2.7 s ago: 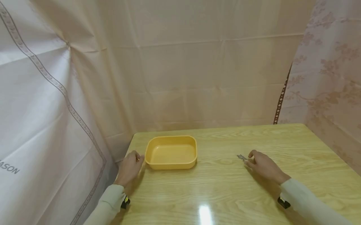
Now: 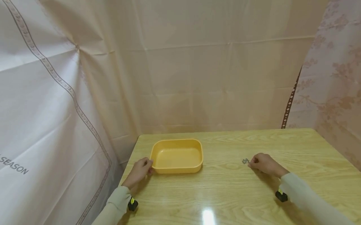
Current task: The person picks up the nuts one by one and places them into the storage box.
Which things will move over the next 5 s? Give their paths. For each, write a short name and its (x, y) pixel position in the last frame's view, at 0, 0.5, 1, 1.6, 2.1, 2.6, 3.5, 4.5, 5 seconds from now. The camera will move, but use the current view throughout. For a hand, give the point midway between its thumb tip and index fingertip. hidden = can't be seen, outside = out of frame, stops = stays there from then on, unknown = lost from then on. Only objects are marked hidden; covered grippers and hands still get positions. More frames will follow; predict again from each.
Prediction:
small metal nut: (249, 165) (251, 165) (253, 164) (251, 162) (249, 161) (247, 160) (240, 159) (232, 157) (227, 156)
right hand: (250, 166) (253, 165) (253, 162) (252, 161) (250, 161) (248, 160) (241, 158) (233, 157) (228, 156)

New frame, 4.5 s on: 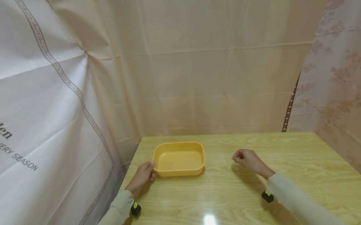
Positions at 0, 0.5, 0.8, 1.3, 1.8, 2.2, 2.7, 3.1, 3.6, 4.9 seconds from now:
small metal nut: (232, 159) (228, 157) (225, 157) (221, 157) (216, 157) (212, 158) (208, 159) (205, 159) (203, 161) hidden
right hand: (234, 159) (229, 157) (226, 157) (221, 157) (216, 157) (213, 157) (209, 158) (206, 159) (203, 161) (203, 163)

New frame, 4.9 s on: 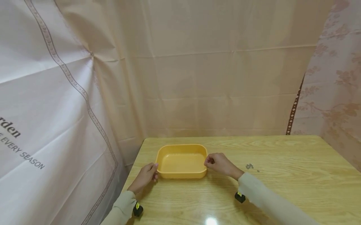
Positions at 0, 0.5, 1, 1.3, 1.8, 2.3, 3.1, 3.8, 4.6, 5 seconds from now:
right hand: (206, 164) (207, 163) (219, 162) (225, 162) (238, 163) (249, 164) (259, 169) (258, 171) stops

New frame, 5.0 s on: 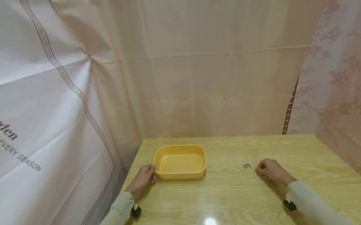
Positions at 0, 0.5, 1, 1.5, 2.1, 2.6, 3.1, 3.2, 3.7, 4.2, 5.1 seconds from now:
small metal nut: (256, 171) (256, 170) (254, 167) (252, 165) (250, 164) (244, 163) (242, 162) (241, 162) (238, 162) (235, 161) (227, 160)
right hand: (257, 172) (257, 171) (255, 168) (253, 165) (250, 164) (246, 163) (242, 163) (242, 163) (239, 162) (236, 161) (228, 159)

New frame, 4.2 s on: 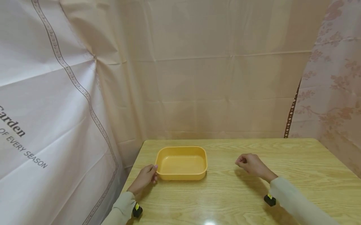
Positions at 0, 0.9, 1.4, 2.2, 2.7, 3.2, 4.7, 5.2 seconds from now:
small metal nut: (236, 163) (228, 162) (226, 162) (221, 162) (218, 162) (215, 162) (205, 162) (203, 164)
right hand: (237, 163) (230, 161) (227, 162) (222, 162) (219, 162) (216, 162) (205, 163) (204, 164)

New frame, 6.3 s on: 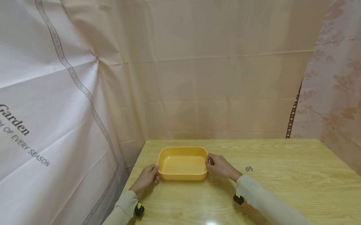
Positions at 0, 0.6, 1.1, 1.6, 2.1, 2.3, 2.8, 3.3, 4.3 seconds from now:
right hand: (207, 164) (214, 163) (227, 165) (242, 168) (252, 171) stops

